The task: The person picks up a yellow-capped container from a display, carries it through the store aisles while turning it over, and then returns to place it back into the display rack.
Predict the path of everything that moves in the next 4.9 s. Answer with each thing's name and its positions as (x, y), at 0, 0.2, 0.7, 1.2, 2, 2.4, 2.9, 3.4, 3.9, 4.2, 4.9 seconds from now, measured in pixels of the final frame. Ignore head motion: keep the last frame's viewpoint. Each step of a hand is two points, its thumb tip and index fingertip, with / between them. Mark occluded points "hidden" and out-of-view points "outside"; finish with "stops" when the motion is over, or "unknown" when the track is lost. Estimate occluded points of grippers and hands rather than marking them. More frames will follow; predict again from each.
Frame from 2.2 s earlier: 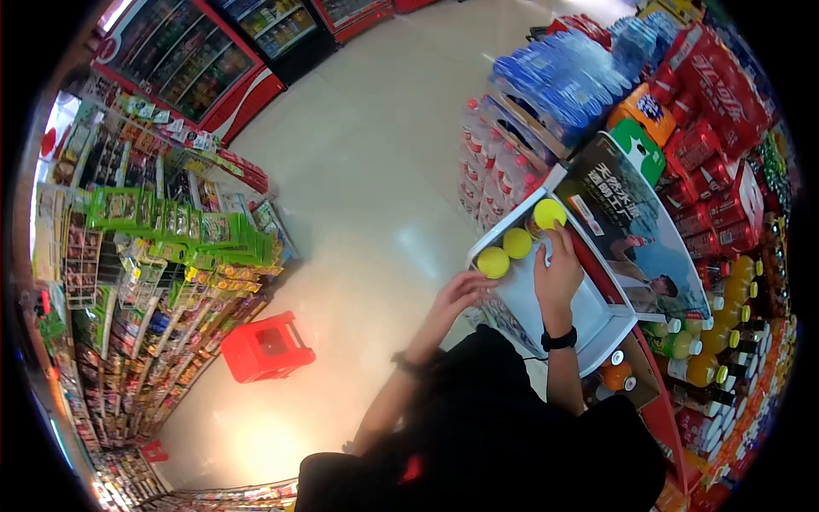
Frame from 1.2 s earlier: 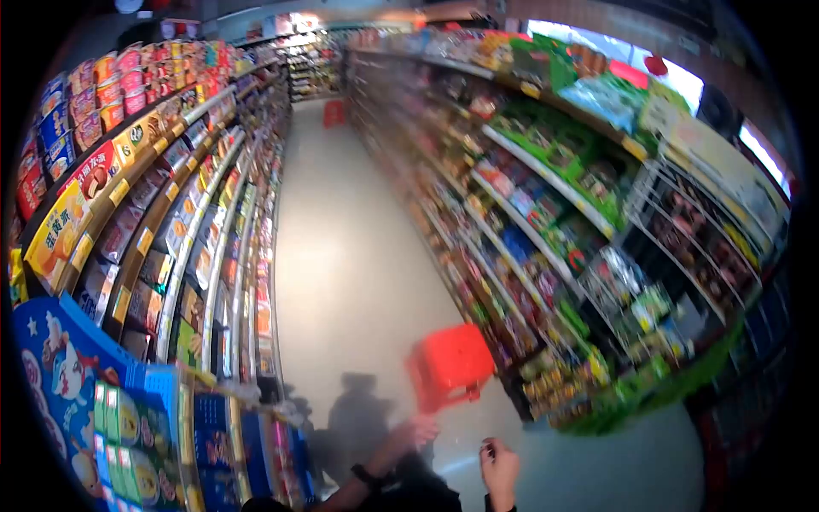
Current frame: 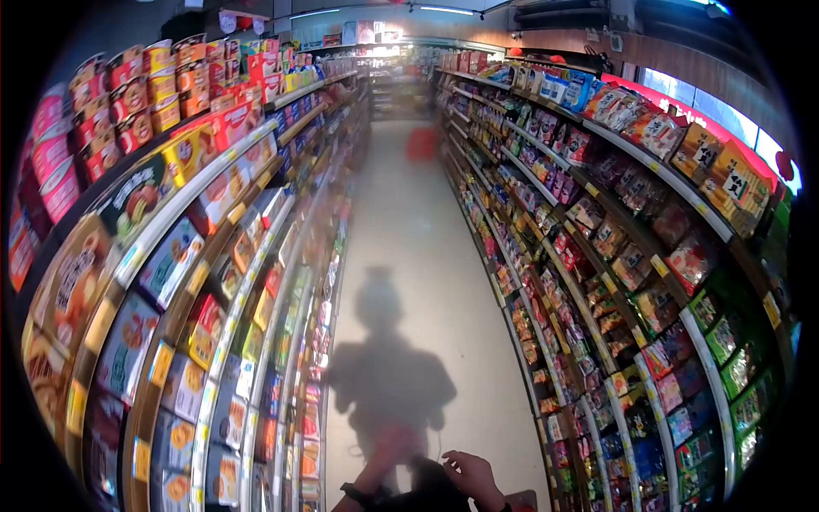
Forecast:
left hand: (407, 436)/(414, 432) (411, 372)/(418, 370) (415, 247)/(420, 248) (418, 184)/(422, 186) (418, 139)/(422, 141) (417, 126)/(420, 129) (416, 120)/(418, 122) (422, 110)/(424, 112) (436, 108)/(438, 110) (446, 104)/(448, 106) (462, 104)/(466, 105)
right hand: (445, 464)/(444, 458) (441, 394)/(440, 389) (438, 238)/(438, 235) (434, 190)/(435, 190) (429, 139)/(429, 140) (424, 132)/(425, 133) (425, 126)/(425, 127) (432, 111)/(433, 112) (446, 108)/(447, 108) (453, 107)/(457, 106) (464, 107)/(468, 106)

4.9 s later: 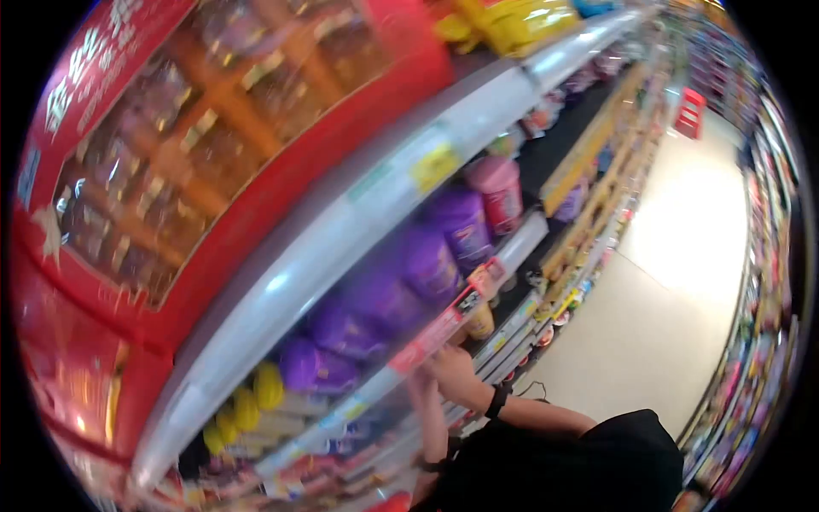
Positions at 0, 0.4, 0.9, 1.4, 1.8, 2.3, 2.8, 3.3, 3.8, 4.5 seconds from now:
yellow-capped snack jar: (421, 363) (421, 374) (549, 430) (708, 416) (753, 326) (777, 252) (778, 186) (765, 145) (760, 127) (752, 101)
left hand: (434, 383)/(416, 365) (428, 400)/(404, 379) (546, 451)/(558, 425) (703, 429)/(708, 405) (757, 338)/(752, 325) (779, 254)/(776, 251) (781, 188)/(778, 187) (767, 151)/(764, 151) (760, 132)/(758, 132) (753, 103)/(752, 106)
right hand: (430, 374)/(422, 356) (434, 397)/(426, 385) (560, 459)/(569, 443) (709, 421)/(731, 398) (755, 332)/(756, 314) (776, 246)/(775, 241) (778, 180)/(776, 177) (766, 139)/(767, 137) (759, 118)/(762, 123) (753, 96)/(753, 98)

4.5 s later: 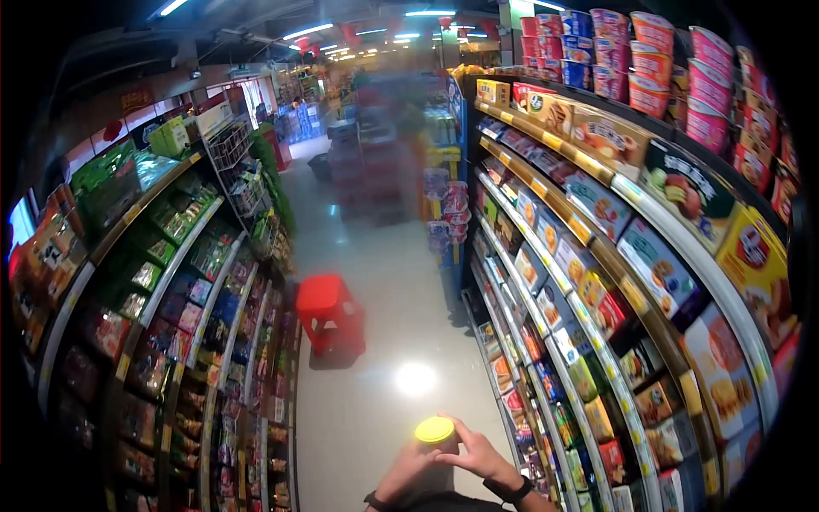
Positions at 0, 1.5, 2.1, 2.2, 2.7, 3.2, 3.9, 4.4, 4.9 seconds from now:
yellow-capped snack jar: (436, 435) (377, 151) (384, 130) (382, 128) (368, 123) (360, 124) (359, 123) (358, 123) hidden
left hand: (441, 450)/(437, 431) (380, 171)/(378, 173) (387, 143)/(386, 141) (385, 142)/(382, 142) (372, 134)/(370, 135) (366, 137)/(362, 138) (363, 135)/(362, 135) (348, 155)/(346, 157) (347, 186)/(344, 191)
right hand: (433, 459)/(441, 415) (377, 165)/(380, 162) (385, 142)/(390, 138) (383, 137)/(388, 134) (370, 130)/(373, 126) (362, 131)/(361, 128) (364, 131)/(361, 130) (348, 141)/(346, 142) (330, 179)/(329, 181)

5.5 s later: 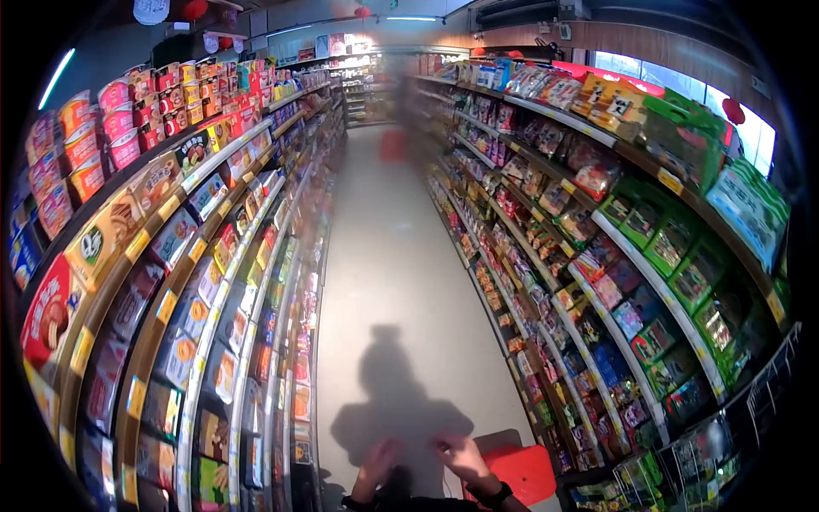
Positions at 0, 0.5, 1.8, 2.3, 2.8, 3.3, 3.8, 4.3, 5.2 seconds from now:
left hand: (394, 447)/(398, 440) (368, 302)/(372, 303) (354, 176)/(355, 180) (364, 152)/(364, 155) (369, 137)/(369, 139) (384, 126)/(387, 128) (385, 121)/(390, 120) (390, 114)/(395, 114) (423, 107)/(425, 109)
right hand: (435, 455)/(430, 446) (371, 347)/(367, 345) (356, 174)/(356, 178) (364, 151)/(363, 155) (368, 143)/(368, 146) (393, 131)/(392, 132) (399, 122)/(397, 123) (403, 117)/(403, 116) (427, 102)/(429, 102)

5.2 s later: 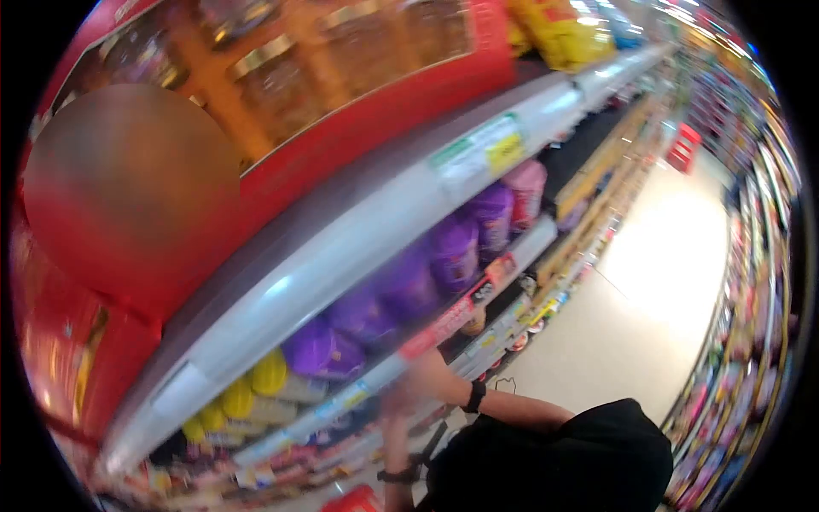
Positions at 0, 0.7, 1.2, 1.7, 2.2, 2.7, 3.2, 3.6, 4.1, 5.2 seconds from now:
yellow-capped snack jar: hidden (539, 444) (674, 420) (738, 340) (764, 275) (778, 216) (764, 174) (756, 163) (755, 149) (745, 123)
left hand: (401, 401)/(404, 390) (537, 461)/(544, 434) (662, 436)/(664, 421) (735, 351)/(733, 344) (760, 282)/(759, 279) (752, 203)/(753, 212) (755, 170)/(759, 180) (753, 158)/(758, 167) (751, 141)/(755, 151) (737, 118)/(741, 123)
right hand: (391, 373)/(390, 356) (535, 461)/(549, 437) (676, 430)/(683, 419) (733, 344)/(741, 341) (762, 276)/(767, 275) (774, 222)/(781, 221) (761, 178)/(766, 175) (755, 162)/(758, 159) (753, 148)/(756, 146) (743, 120)/(746, 118)

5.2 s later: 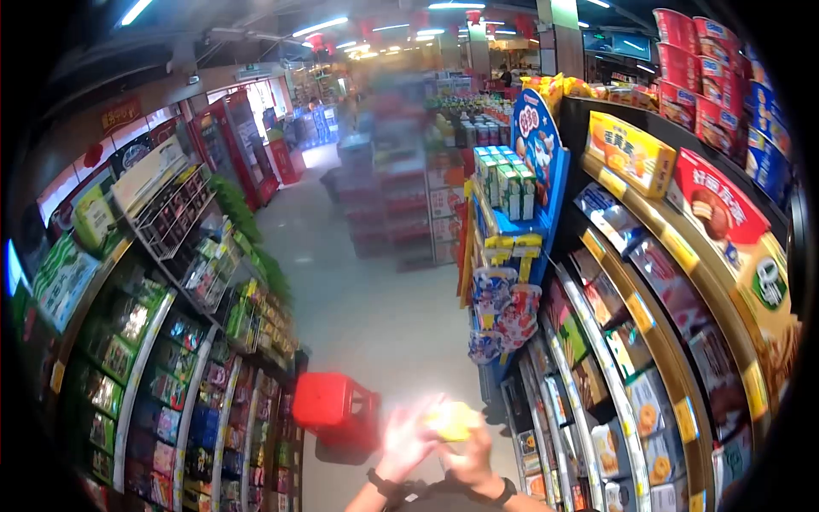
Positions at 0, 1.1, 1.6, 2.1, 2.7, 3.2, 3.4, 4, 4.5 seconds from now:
yellow-capped snack jar: (450, 424) (415, 236) (397, 199) (395, 176) (384, 175) (382, 175) (382, 175) (382, 168) hidden
left hand: (396, 407)/(434, 398) (395, 211)/(412, 216) (381, 174)/(396, 179) (382, 179)/(387, 179) (374, 164)/(378, 165) (380, 159)/(376, 165) (378, 163)/(376, 167) (355, 198)/(354, 201) (350, 278)/(344, 282)
right hand: (428, 442)/(451, 413) (400, 210)/(411, 205) (386, 182)/(392, 171) (383, 166)/(390, 156) (382, 165)/(383, 159) (384, 162)/(380, 157) (383, 162)/(378, 158) (385, 176)/(387, 171) (320, 235)/(311, 234)

